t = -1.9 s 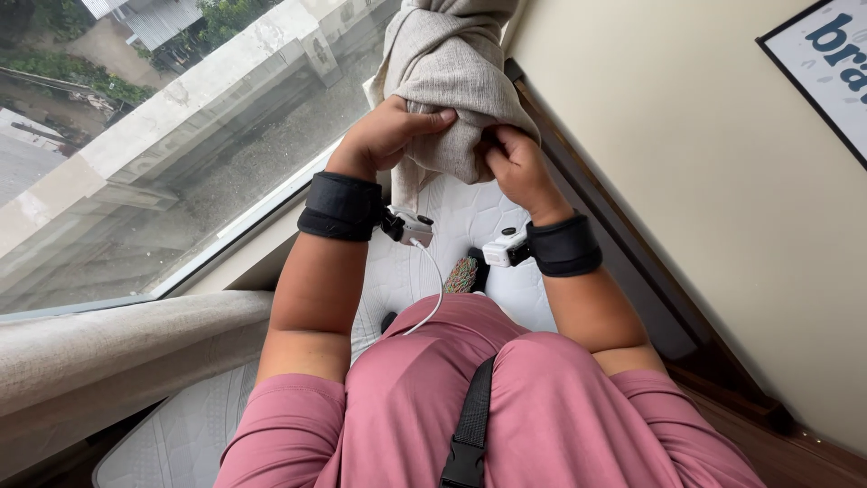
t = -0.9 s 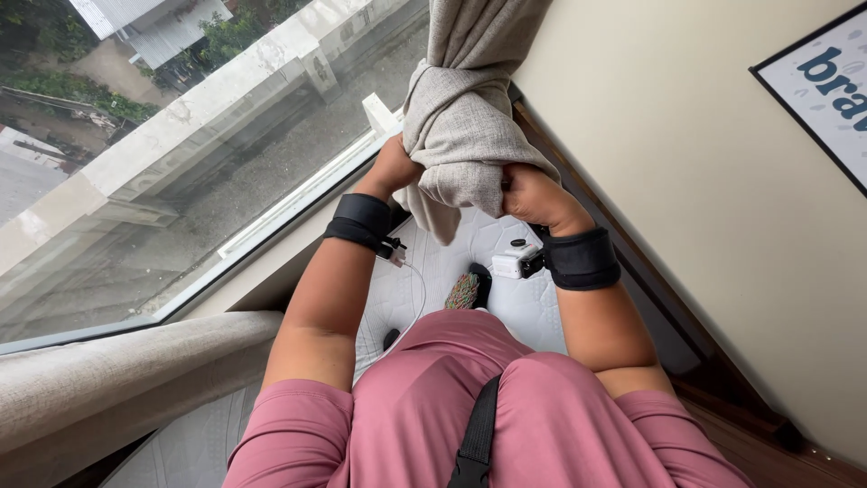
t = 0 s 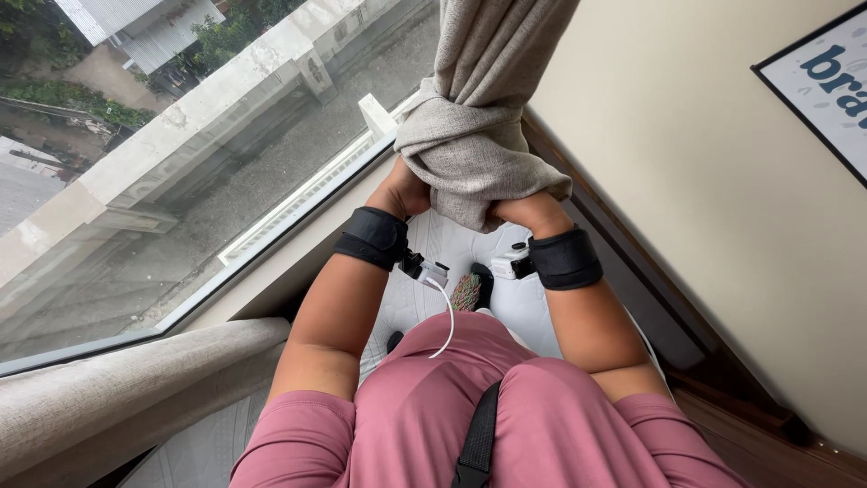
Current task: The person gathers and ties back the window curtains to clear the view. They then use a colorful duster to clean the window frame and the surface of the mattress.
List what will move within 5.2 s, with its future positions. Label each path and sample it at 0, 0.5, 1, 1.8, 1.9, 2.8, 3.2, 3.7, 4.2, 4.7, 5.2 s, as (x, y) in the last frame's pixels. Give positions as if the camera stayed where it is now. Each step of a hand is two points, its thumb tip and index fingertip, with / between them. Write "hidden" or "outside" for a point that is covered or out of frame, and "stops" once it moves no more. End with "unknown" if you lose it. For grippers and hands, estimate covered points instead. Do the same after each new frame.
beige curtain: (470, 133) (506, 94) (499, 97) (458, 126) (458, 125) (485, 117) (525, 139) (470, 111) stops
left hand: (428, 124)/(469, 139) (464, 194)/(448, 201) (470, 164)/(470, 170) (448, 169)/(437, 142) (452, 175)/(435, 140) (471, 152)/(464, 132) (485, 168)/(472, 137) (404, 216)/(395, 196) (384, 269)/(381, 245) (399, 295)/(400, 271) (371, 306)/(367, 281)
right hand: (475, 200)/(482, 148) (474, 164)/(503, 121) (485, 154)/(505, 111) (464, 182)/(486, 148) (463, 179)/(486, 149) (506, 172)/(540, 145) (543, 176)/(559, 158) (491, 215)/(494, 209) (455, 267)/(458, 261) (423, 304)/(426, 292) (421, 335)/(426, 309)

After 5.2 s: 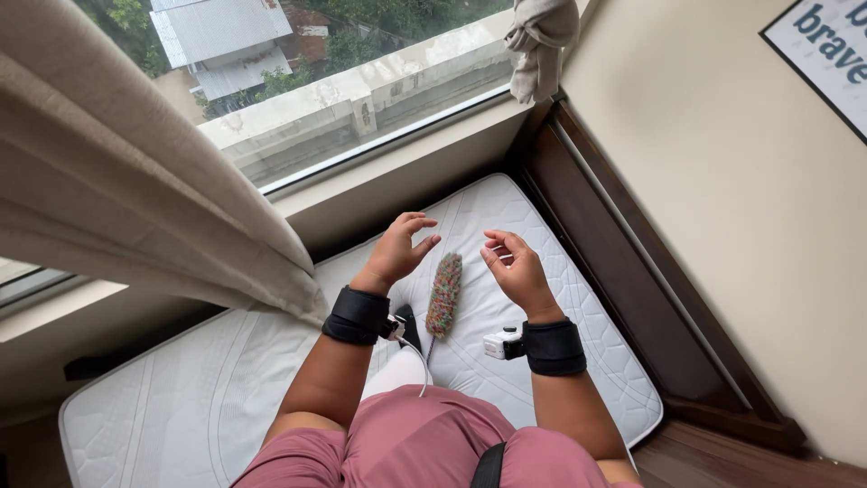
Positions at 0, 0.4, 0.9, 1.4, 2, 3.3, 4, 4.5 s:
beige curtain: (135, 190) (135, 190) (135, 190) (135, 190) outside outside outside outside
left hand: (440, 240)/(434, 224) (409, 245)/(400, 217) (269, 207)/(250, 175) (117, 171)/(85, 146) (17, 112)/outside (113, 128)/(1, 77) (126, 173)/(116, 138) (168, 170)/(164, 143)
right hand: (484, 252)/(485, 235) (452, 264)/(461, 233) (320, 202)/(327, 169) (230, 60)/outside (160, 36)/outside (139, 93)/(142, 70) (223, 138)/(214, 123) (128, 163)/(143, 125)

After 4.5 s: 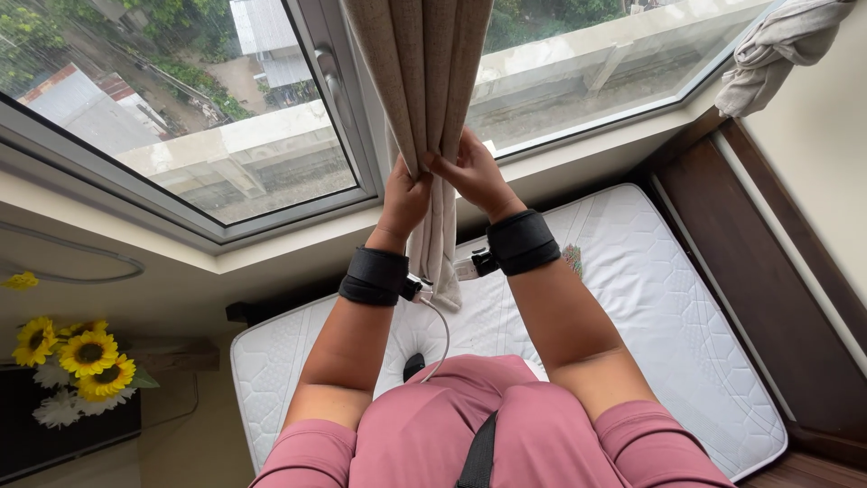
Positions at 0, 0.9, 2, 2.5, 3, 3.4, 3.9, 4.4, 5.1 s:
beige curtain: (427, 136) (422, 140) (432, 147) (470, 135) (471, 166) (452, 180) (443, 184) (443, 193) (484, 184)
left hand: (432, 165)/(429, 141) (417, 153)/(399, 120) (458, 188)/(434, 160) (481, 198)/(446, 144) (449, 175)/(436, 151) (445, 194)/(449, 193) (445, 219)/(402, 187) (470, 241)/(449, 192) (481, 235)/(434, 176)
right hand: (430, 157)/(431, 124) (441, 147)/(430, 131) (432, 189)/(428, 168) (468, 161)/(465, 157) (477, 206)/(470, 197) (460, 244)/(455, 233) (475, 232)/(463, 220) (458, 254)/(450, 251) (502, 216)/(512, 216)

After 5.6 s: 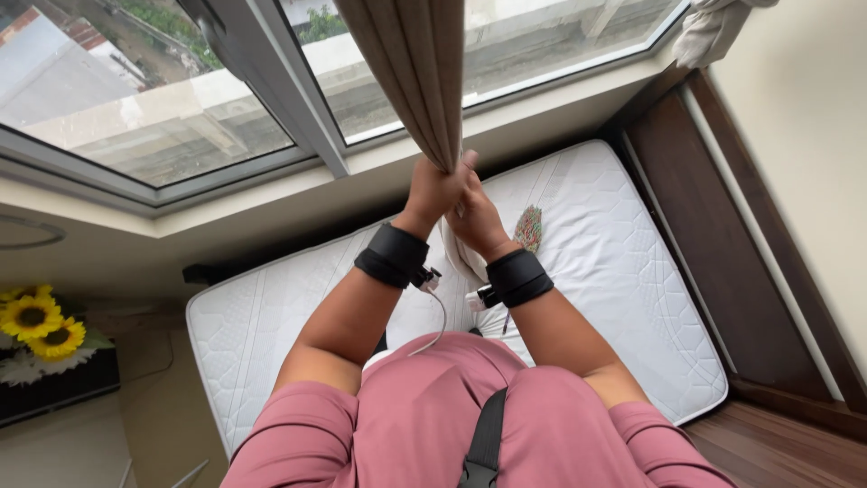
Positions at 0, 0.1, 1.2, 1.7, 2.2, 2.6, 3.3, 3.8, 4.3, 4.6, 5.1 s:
beige curtain: (439, 136) (431, 135) (465, 155) (429, 132) (405, 121) (354, 101) (385, 161) (376, 164) (415, 150) (387, 150) (400, 165)
left hand: (483, 166)/(465, 161) (459, 152)/(454, 162) (478, 209)/(480, 204) (469, 169)/(463, 142) (402, 133)/(412, 127) (340, 96)/(343, 78) (384, 163)/(350, 144) (357, 154)/(354, 146) (405, 165)/(399, 158) (433, 180)/(420, 153) (431, 177)/(422, 148)
right hand: (447, 201)/(446, 174) (447, 199)/(445, 171) (465, 228)/(472, 217) (495, 227)/(498, 224) (476, 241)/(487, 224) (501, 242)/(498, 241) (593, 176)/(578, 151) (630, 191)/(595, 163) (495, 189)/(480, 170) (423, 186)/(411, 188) (412, 214)/(415, 158)

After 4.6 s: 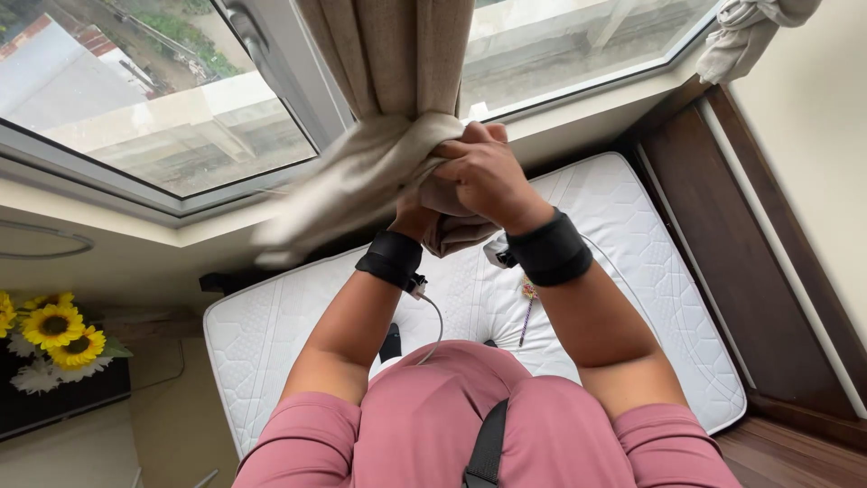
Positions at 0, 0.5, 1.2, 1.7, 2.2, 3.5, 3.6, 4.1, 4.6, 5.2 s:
beige curtain: (413, 142) (421, 159) (444, 152) (423, 152) (428, 144) (414, 158) (414, 157) (409, 148) (436, 148) (458, 159)
left hand: (455, 175)/(443, 148) (451, 172)/(444, 143) (462, 185)/(452, 141) (457, 175)/(446, 135) (453, 183)/(450, 147) (421, 178)/(412, 141) (419, 182)/(414, 148) (416, 183)/(378, 129) (440, 183)/(428, 149) (470, 186)/(459, 154)
right hand: (451, 179)/(439, 181) (441, 207)/(446, 151) (496, 157)/(500, 126) (471, 209)/(480, 177) (471, 193)/(451, 167) (435, 198)/(425, 181) (435, 200)/(424, 182) (436, 188)/(425, 172) (451, 190)/(442, 167) (456, 204)/(454, 174)

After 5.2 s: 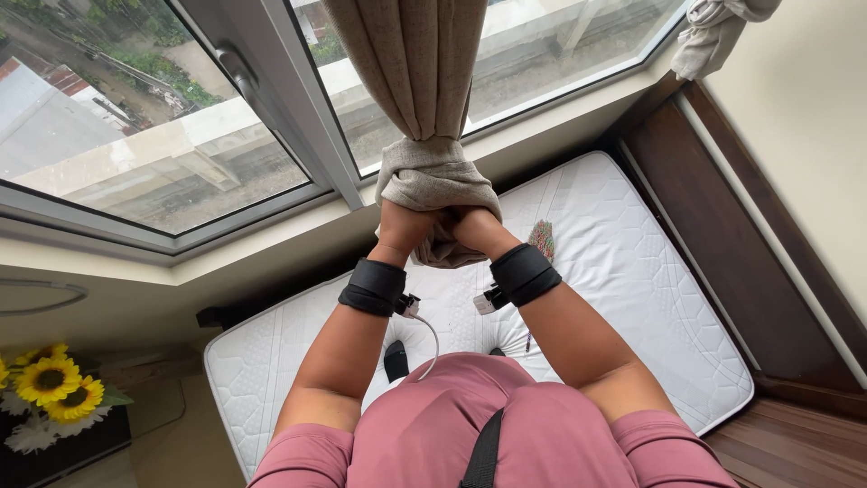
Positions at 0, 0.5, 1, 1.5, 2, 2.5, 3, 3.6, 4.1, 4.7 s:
beige curtain: (433, 171) (446, 172) (443, 167) (443, 160) (446, 162) (444, 151) (447, 155) (449, 161) (436, 153) (428, 163)
left hand: (449, 197)/(434, 166) (447, 214)/(445, 175) (445, 214)/(441, 176) (438, 203)/(423, 173) (433, 196)/(414, 182) (419, 192)/(402, 179) (413, 180)/(391, 172) (408, 177)/(390, 179) (426, 199)/(402, 180) (410, 188)/(383, 181)
right hand: (438, 215)/(433, 186) (437, 212)/(436, 178) (440, 208)/(439, 177) (436, 188)/(442, 161) (435, 189)/(446, 155) (437, 181)/(438, 166) (446, 188)/(459, 155) (447, 192)/(456, 168) (440, 178)/(441, 162) (436, 198)/(432, 179)

